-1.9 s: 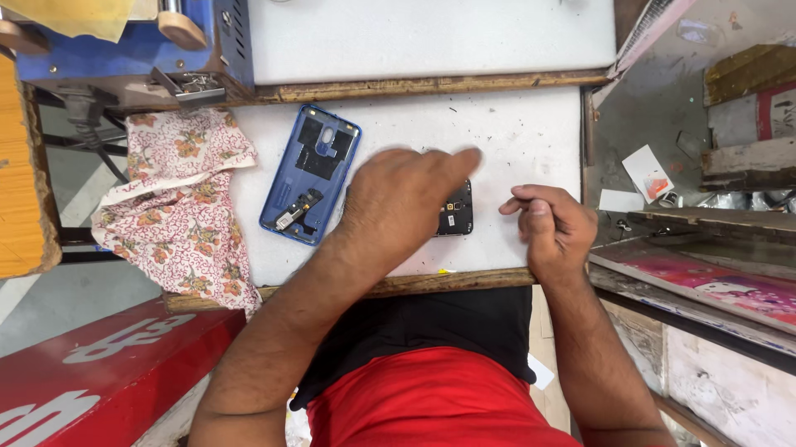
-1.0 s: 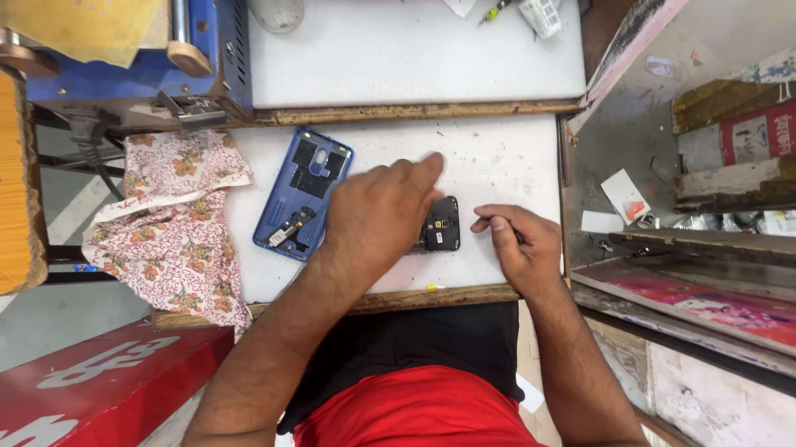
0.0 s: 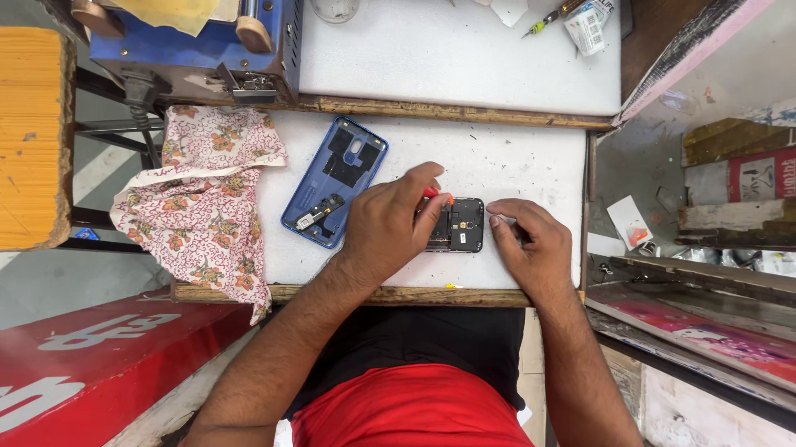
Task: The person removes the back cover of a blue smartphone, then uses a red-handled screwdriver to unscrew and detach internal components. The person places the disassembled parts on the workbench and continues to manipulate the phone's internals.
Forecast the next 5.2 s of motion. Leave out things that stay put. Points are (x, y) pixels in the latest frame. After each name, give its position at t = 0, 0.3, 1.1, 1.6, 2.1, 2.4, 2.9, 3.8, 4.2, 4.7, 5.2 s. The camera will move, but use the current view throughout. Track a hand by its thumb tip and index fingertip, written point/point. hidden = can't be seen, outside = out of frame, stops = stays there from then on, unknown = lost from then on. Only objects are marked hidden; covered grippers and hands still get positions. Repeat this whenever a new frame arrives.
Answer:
red-handled screwdriver: (430, 192) (394, 192) (414, 194) (407, 197) (412, 201) (402, 199) (336, 208) (373, 207) (454, 191) (469, 187) hidden
left hand: (444, 200)/(434, 166) (417, 196)/(396, 167) (432, 200)/(417, 171) (424, 201)/(409, 174) (430, 205)/(415, 185) (423, 203)/(405, 182) (358, 207)/(323, 187) (391, 214)/(362, 179) (469, 202)/(465, 159) (483, 197)/(486, 154) (492, 200)/(505, 160)
right hand: (494, 220)/(493, 205) (472, 218)/(470, 201) (465, 189)/(459, 180) (460, 193)/(453, 185) (459, 192)/(454, 185) (452, 200)/(450, 187) (429, 203)/(432, 197) (506, 199)/(500, 190) (539, 200)/(524, 203) (498, 207)/(501, 198) (498, 208)/(501, 199)

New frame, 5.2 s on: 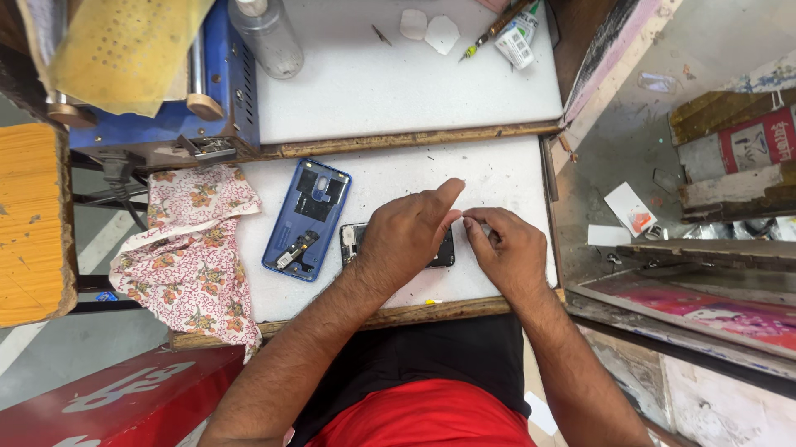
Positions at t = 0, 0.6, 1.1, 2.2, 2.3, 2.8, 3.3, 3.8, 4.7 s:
red-handled screwdriver: hidden hidden hidden hidden hidden hidden (348, 233) (227, 275) (434, 254)
left hand: (456, 218)/(460, 180) (457, 216)/(455, 198) (456, 220)/(459, 193) (447, 218)/(453, 188) (451, 221)/(456, 194) (448, 220)/(454, 180) (371, 231)/(341, 208) (260, 269)/(193, 245) (451, 265)/(439, 227)
right hand: (468, 223)/(470, 214) (464, 228)/(468, 220) (459, 232)/(465, 219) (455, 229)/(462, 212) (455, 229)/(462, 211) (456, 232)/(460, 214) (397, 236)/(397, 219) (361, 224)/(346, 210) (474, 241)/(451, 226)

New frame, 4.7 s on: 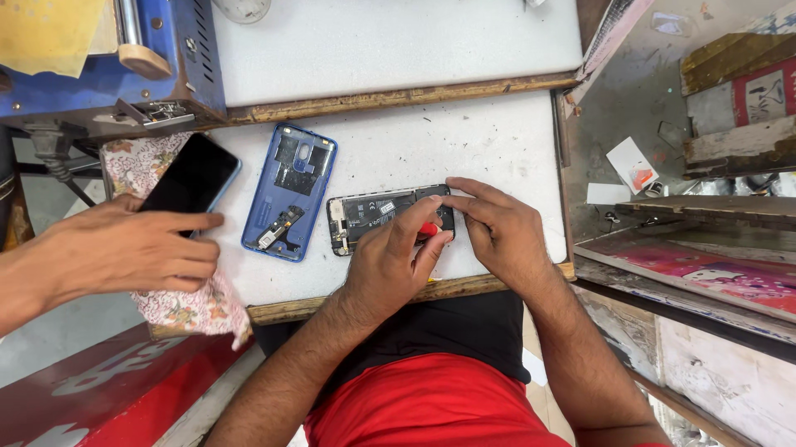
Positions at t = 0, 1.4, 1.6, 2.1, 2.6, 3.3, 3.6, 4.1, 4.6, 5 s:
red-handled screwdriver: (429, 228) hidden hidden hidden hidden (471, 247) (443, 221) hidden hidden hidden
left hand: (448, 240)/(434, 199) (462, 245)/(480, 230) (464, 239)/(462, 209) (464, 242)/(478, 219) (460, 239)/(475, 217) (470, 252)/(494, 236) (451, 232)/(470, 206) (461, 245)/(484, 230) stops
right hand: (472, 212)/(448, 196) (458, 220)/(444, 201) (469, 213)/(446, 204) (460, 216)/(442, 199) (464, 216)/(444, 200) (463, 214)/(445, 198) (464, 216)/(444, 200) (456, 219)/(444, 203) stops

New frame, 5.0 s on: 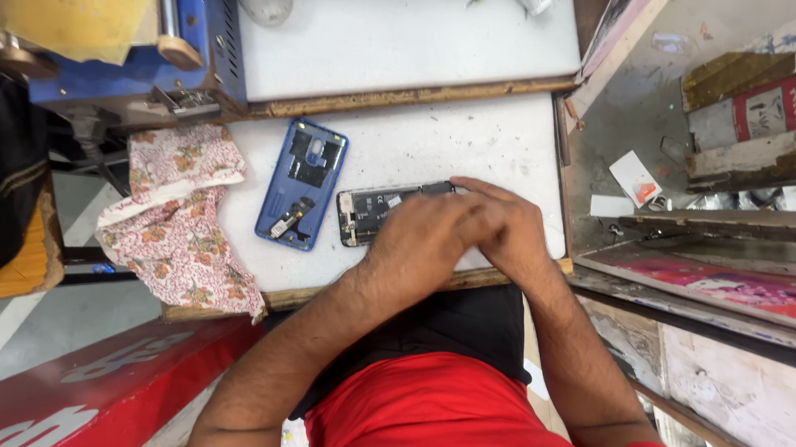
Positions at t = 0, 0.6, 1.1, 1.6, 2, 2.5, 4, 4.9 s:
red-handled screwdriver: hidden hidden hidden (427, 207) (436, 215) (431, 217) (345, 209) hidden
left hand: (466, 237)/(492, 219) (468, 237)/(482, 224) (466, 234)/(480, 213) (459, 215)/(436, 184) (460, 223)/(441, 191) (456, 225)/(435, 193) (367, 210)/(343, 187) (476, 228)/(497, 210)
right hand: (465, 218)/(456, 201) (472, 217)/(458, 198) (475, 214)/(461, 199) (477, 227)/(460, 207) (489, 211)/(472, 201) (488, 210)/(470, 201) (488, 207)/(470, 194) (479, 207)/(470, 193)

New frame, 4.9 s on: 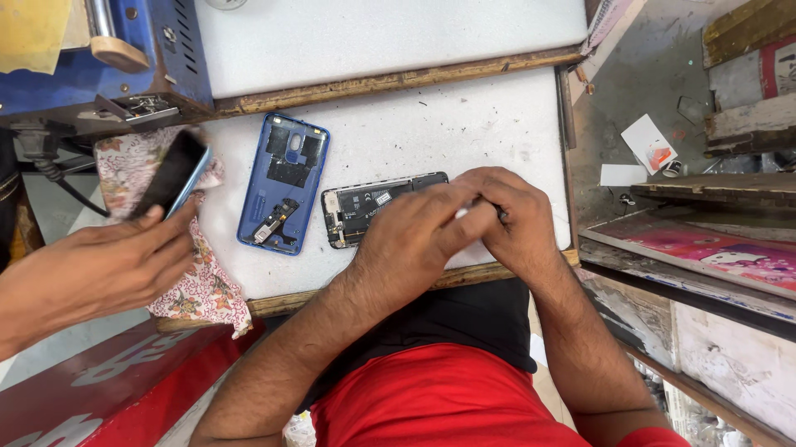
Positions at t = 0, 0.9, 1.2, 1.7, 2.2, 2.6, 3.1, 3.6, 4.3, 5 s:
red-handled screwdriver: hidden hidden hidden hidden hidden (404, 204) (427, 212) (318, 214) (233, 219) (365, 218)
left hand: (463, 225)/(484, 208) (457, 228)/(483, 207) (461, 222)/(484, 203) (462, 225)/(477, 199) (454, 227)/(479, 199) (435, 209)/(413, 182) (448, 215)/(430, 188) (347, 209)/(303, 193) (246, 217)/(237, 203) (360, 230)/(343, 210)
right hand: (469, 199)/(459, 184) (471, 197)/(460, 183) (473, 196)/(461, 182) (475, 198)/(462, 181) (470, 201)/(463, 186) (483, 200)/(460, 186) (481, 197)/(458, 183) (480, 198)/(456, 184) (427, 225)/(417, 183) (420, 226)/(393, 175)

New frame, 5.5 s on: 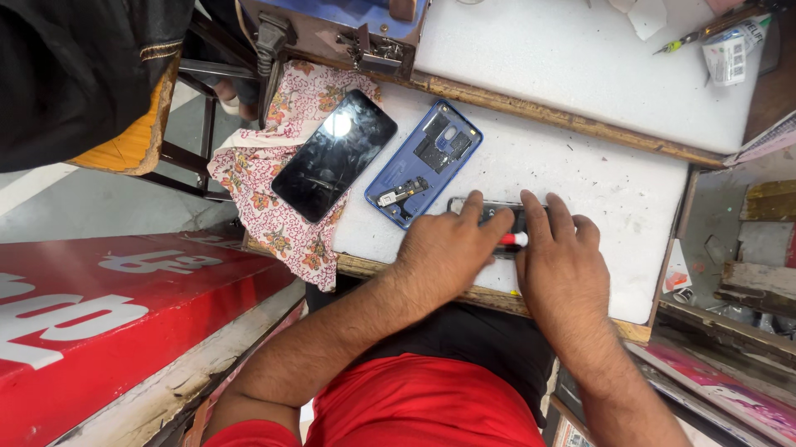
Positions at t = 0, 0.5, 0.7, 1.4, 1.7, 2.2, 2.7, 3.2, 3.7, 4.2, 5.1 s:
red-handled screwdriver: (509, 238) (506, 254) (494, 245) (484, 250) (455, 227) (425, 189) (434, 194) (606, 99) (661, 30) (661, 57) (661, 57)
opened phone body: (504, 223) (513, 231) (512, 229) (555, 233) (555, 233) (505, 237) (532, 228) (579, 196) (590, 197) stops
blue phone back cover: (424, 165) (424, 165) (424, 165) (424, 165) (424, 165) (433, 161) (446, 171) (619, 86) (645, 11) (621, 21) (621, 21)
black motherboard cover plate: hidden (552, 230) (585, 226) (485, 217) (461, 203) (428, 171) (440, 185) (498, 134) (556, 82) (614, 29) (614, 29)
black-screen smartphone: (335, 155) (335, 155) (335, 155) (335, 155) (335, 155) (335, 155) (335, 155) (335, 155) (335, 155) (335, 155) (501, 210)
left hand: (491, 258)/(498, 210) (498, 270)/(492, 228) (488, 268)/(481, 222) (476, 272)/(472, 228) (458, 246)/(449, 200) (433, 217)/(411, 151) (435, 224)/(421, 153) (571, 139)/(600, 45) (631, 89)/(633, 18) (584, 133)/(622, 106) (492, 242)/(490, 179)
right hand: (531, 252)/(532, 194) (571, 245)/(559, 207) (602, 242)/(589, 211) (494, 244)/(495, 191) (483, 230)/(476, 176) (505, 247)/(517, 186) (549, 264)/(569, 224) (593, 233)/(622, 190) (574, 247)/(585, 215) (577, 257)/(572, 242) (508, 215)/(493, 192)

